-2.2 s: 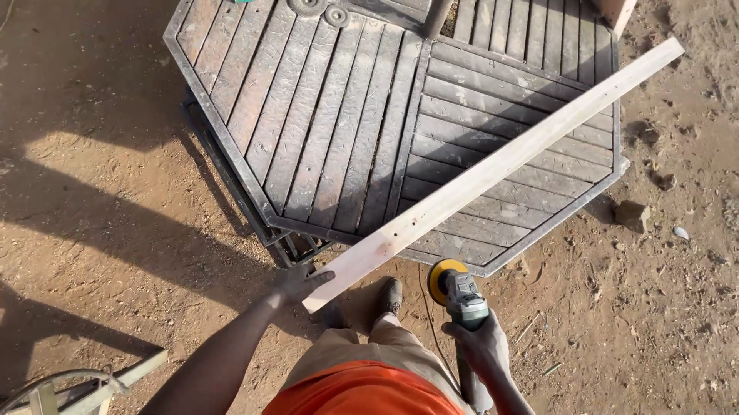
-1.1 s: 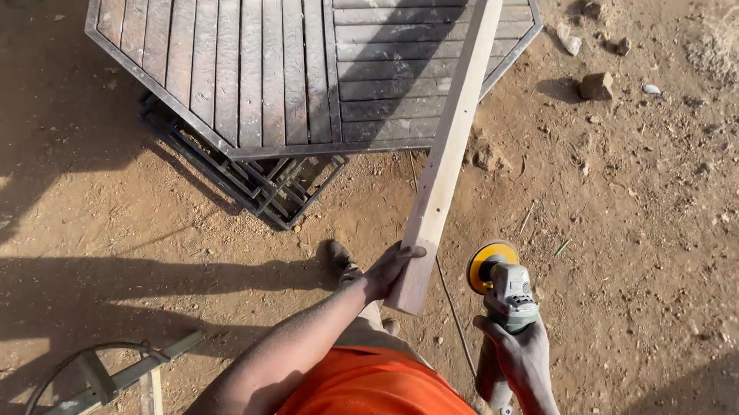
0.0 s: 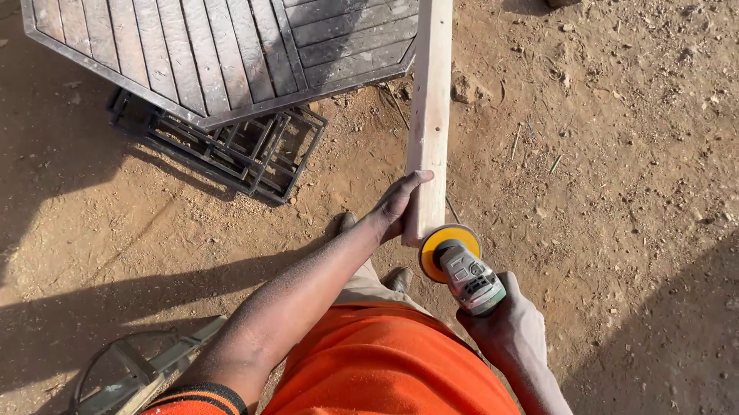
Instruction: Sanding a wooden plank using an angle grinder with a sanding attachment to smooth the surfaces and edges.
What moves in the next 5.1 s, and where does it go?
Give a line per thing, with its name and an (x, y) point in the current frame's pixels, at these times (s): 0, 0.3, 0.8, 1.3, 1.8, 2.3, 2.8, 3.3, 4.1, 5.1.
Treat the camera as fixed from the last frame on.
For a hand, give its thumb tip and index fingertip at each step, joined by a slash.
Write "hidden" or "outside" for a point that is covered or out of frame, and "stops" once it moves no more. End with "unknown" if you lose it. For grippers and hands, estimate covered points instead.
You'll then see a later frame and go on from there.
long pale wooden plank: (432, 86) (431, 87) (436, 77) (439, 81) (433, 85) (430, 85) (423, 83) (430, 77) (446, 72) (424, 89)
angle grinder with yellow sanding disc: (468, 274) (507, 289) (479, 279) (470, 283) (482, 283) (487, 279) (501, 282) (475, 270) (481, 271) (498, 276)
left hand: (430, 176)/(439, 183) (424, 174)/(440, 181) (413, 146)/(444, 159) (421, 150)/(442, 160) (408, 152)/(438, 158) (402, 152)/(440, 158) (416, 163)/(420, 167) (415, 146)/(428, 149) (423, 138)/(462, 158) (396, 154)/(440, 157)
right hand: (463, 315)/(491, 292) (489, 326)/(513, 306) (465, 317)/(492, 294) (460, 319)/(480, 295) (469, 321)/(496, 300) (474, 317)/(498, 296) (482, 319)/(505, 302) (461, 305)/(485, 286) (467, 306)/(497, 287) (479, 308)/(505, 289)

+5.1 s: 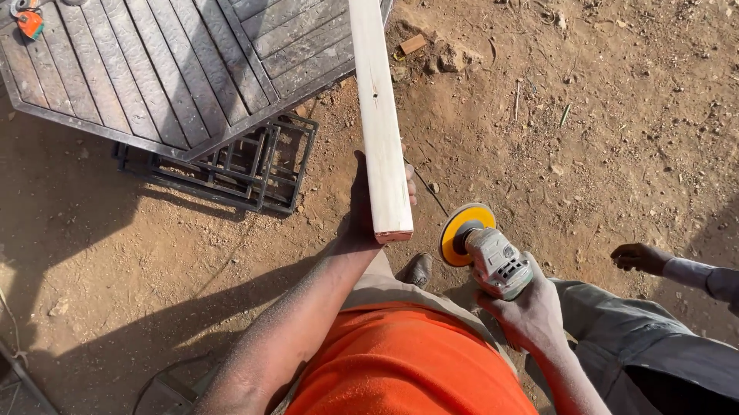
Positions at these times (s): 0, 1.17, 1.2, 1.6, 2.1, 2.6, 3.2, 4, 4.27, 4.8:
long pale wooden plank: (374, 81) (415, 132) (415, 131) (419, 133) (423, 136) (429, 131) (416, 124) (396, 104) (401, 104) (403, 99)
angle grinder with yellow sanding disc: (494, 259) (484, 270) (484, 268) (485, 263) (497, 273) (465, 290) (484, 266) (501, 271) (498, 271) (482, 274)
left hand: (359, 155)/(409, 146) (416, 148)/(429, 152) (418, 147)/(430, 152) (415, 144)/(432, 147) (420, 145)/(438, 148) (428, 142)/(444, 138) (419, 141)/(427, 149) (374, 148)/(410, 146) (400, 156)/(427, 159) (392, 153)/(437, 140)
right hand: (479, 297)/(504, 272) (461, 300)/(477, 273) (461, 298)/(475, 270) (466, 297)/(473, 276) (474, 303)/(479, 278) (463, 325)/(470, 289) (451, 300)/(478, 289) (488, 291)/(495, 266) (477, 305)/(491, 268) (463, 302)/(480, 269)

